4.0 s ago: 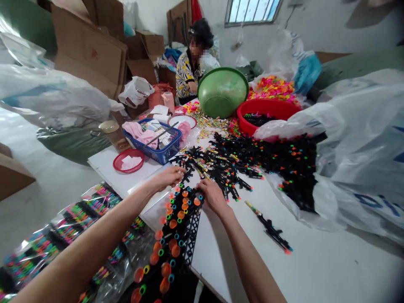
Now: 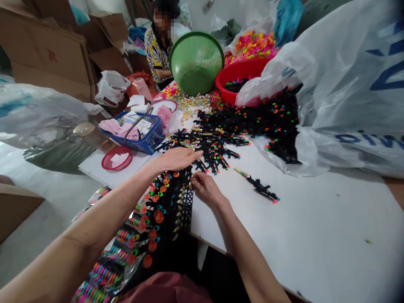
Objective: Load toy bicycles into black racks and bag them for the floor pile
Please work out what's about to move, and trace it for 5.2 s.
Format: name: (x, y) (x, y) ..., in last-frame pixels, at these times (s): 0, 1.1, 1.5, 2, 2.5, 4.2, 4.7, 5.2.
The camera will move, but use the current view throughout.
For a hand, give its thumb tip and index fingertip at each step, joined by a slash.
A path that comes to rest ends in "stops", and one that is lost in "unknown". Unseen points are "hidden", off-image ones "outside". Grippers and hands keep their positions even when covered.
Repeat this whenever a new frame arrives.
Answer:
black lattice rack of toys: (168, 215) (176, 205) (174, 207) (174, 210) (168, 201) (162, 200) (167, 185) (167, 198)
black toy gun with yellow tip: (260, 187) (260, 187) (260, 187) (260, 187) (251, 182) hidden hidden hidden
black toy gun: hidden (193, 155) (195, 160) (194, 182) hidden hidden hidden hidden
left hand: (204, 152)/(198, 159) (182, 158)/(182, 159) (184, 162)/(188, 164) (186, 162)/(188, 162) (182, 163)/(184, 159) (176, 168)/(177, 168) (179, 164)/(184, 161) (183, 172)/(187, 172)
right hand: (194, 181)/(193, 182) (190, 167)/(188, 165) (202, 170)/(205, 173) (188, 184)/(188, 183) (249, 178)/(244, 175) (182, 169)/(182, 171) (195, 147)/(185, 144) (208, 142)/(203, 140)

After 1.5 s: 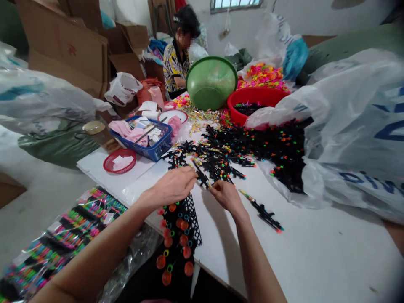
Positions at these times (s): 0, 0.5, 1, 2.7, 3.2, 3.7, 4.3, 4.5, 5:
black lattice rack of toys: (181, 227) (181, 230) (175, 218) (172, 218) (176, 203) (175, 217) (182, 220) stops
black toy gun: (202, 175) (199, 199) hidden hidden hidden hidden hidden hidden hidden
black toy guns with orange tips: hidden hidden hidden hidden hidden hidden (215, 201) (215, 201) (226, 217)
left hand: (196, 180)/(198, 181) (199, 180)/(198, 179) (194, 180)/(194, 175) (187, 185)/(187, 184) (190, 180)/(194, 177) (193, 189)/(197, 189) (200, 180)/(200, 181) (200, 181)/(201, 179) (200, 183)/(202, 180)
right hand: (208, 187)/(211, 191) (192, 200)/(191, 198) (255, 203)/(250, 198) (188, 183)/(187, 186) (202, 162)/(193, 157) (217, 159)/(212, 156) (211, 217)/(205, 215) (224, 225)/(218, 214) (206, 208)/(207, 202)

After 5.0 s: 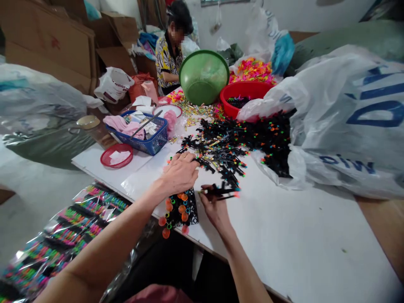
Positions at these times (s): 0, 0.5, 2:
left hand: (198, 170)/(199, 168) (205, 174)/(201, 166) (203, 182)/(203, 182)
right hand: (203, 194)/(204, 188) (194, 193)/(192, 190) (202, 199)/(203, 199)

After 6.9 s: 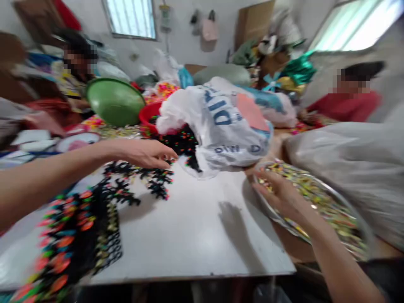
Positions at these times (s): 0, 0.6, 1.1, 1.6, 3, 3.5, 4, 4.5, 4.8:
black lattice rack of toys: (79, 236) (27, 270) outside outside hidden outside outside outside outside
black toy guns with orange tips: hidden (130, 207) (140, 220) (133, 242) (122, 239) (141, 209) (91, 274) hidden hidden
right hand: (249, 185)/(247, 176) (126, 228)/(128, 218) (150, 220)/(149, 209) (121, 224)/(117, 226) (135, 226)/(131, 224) (128, 234)/(130, 228) (75, 270)/(77, 264) (112, 186)/(109, 184) (110, 181)/(108, 185)

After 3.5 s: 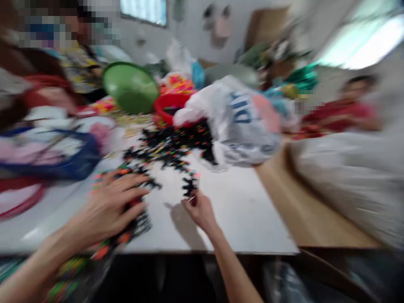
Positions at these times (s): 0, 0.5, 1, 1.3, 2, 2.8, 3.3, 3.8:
black lattice rack of toys: (123, 217) (111, 207) (105, 199) (107, 195) (103, 208) (107, 194) (104, 197) (108, 199)
black toy guns with orange tips: (190, 186) (150, 228) hidden hidden hidden hidden hidden hidden
black toy guns with neon tips: hidden hidden hidden (152, 158) (161, 212) hidden hidden hidden
black toy guns with orange tips: hidden hidden hidden hidden hidden (151, 157) (172, 171) hidden
left hand: (145, 207)/(148, 200) (146, 211)/(146, 203) (135, 205)/(136, 210) (133, 203)/(133, 211) (138, 203)/(135, 210) (134, 205)/(137, 209) (133, 204)/(141, 206) (132, 205)/(140, 210)
right hand: (182, 203)/(181, 200) (139, 222)/(138, 218) (160, 163)/(156, 162) (157, 159)/(155, 162) (145, 217)/(147, 216) (154, 159)/(149, 156) (162, 189)/(165, 189) unknown

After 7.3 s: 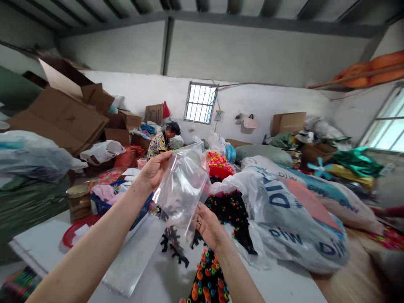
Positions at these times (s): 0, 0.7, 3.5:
clear plastic bag: (183, 185) (241, 223) hidden
right hand: (196, 207)/(195, 202) (242, 222)/(256, 234) unknown

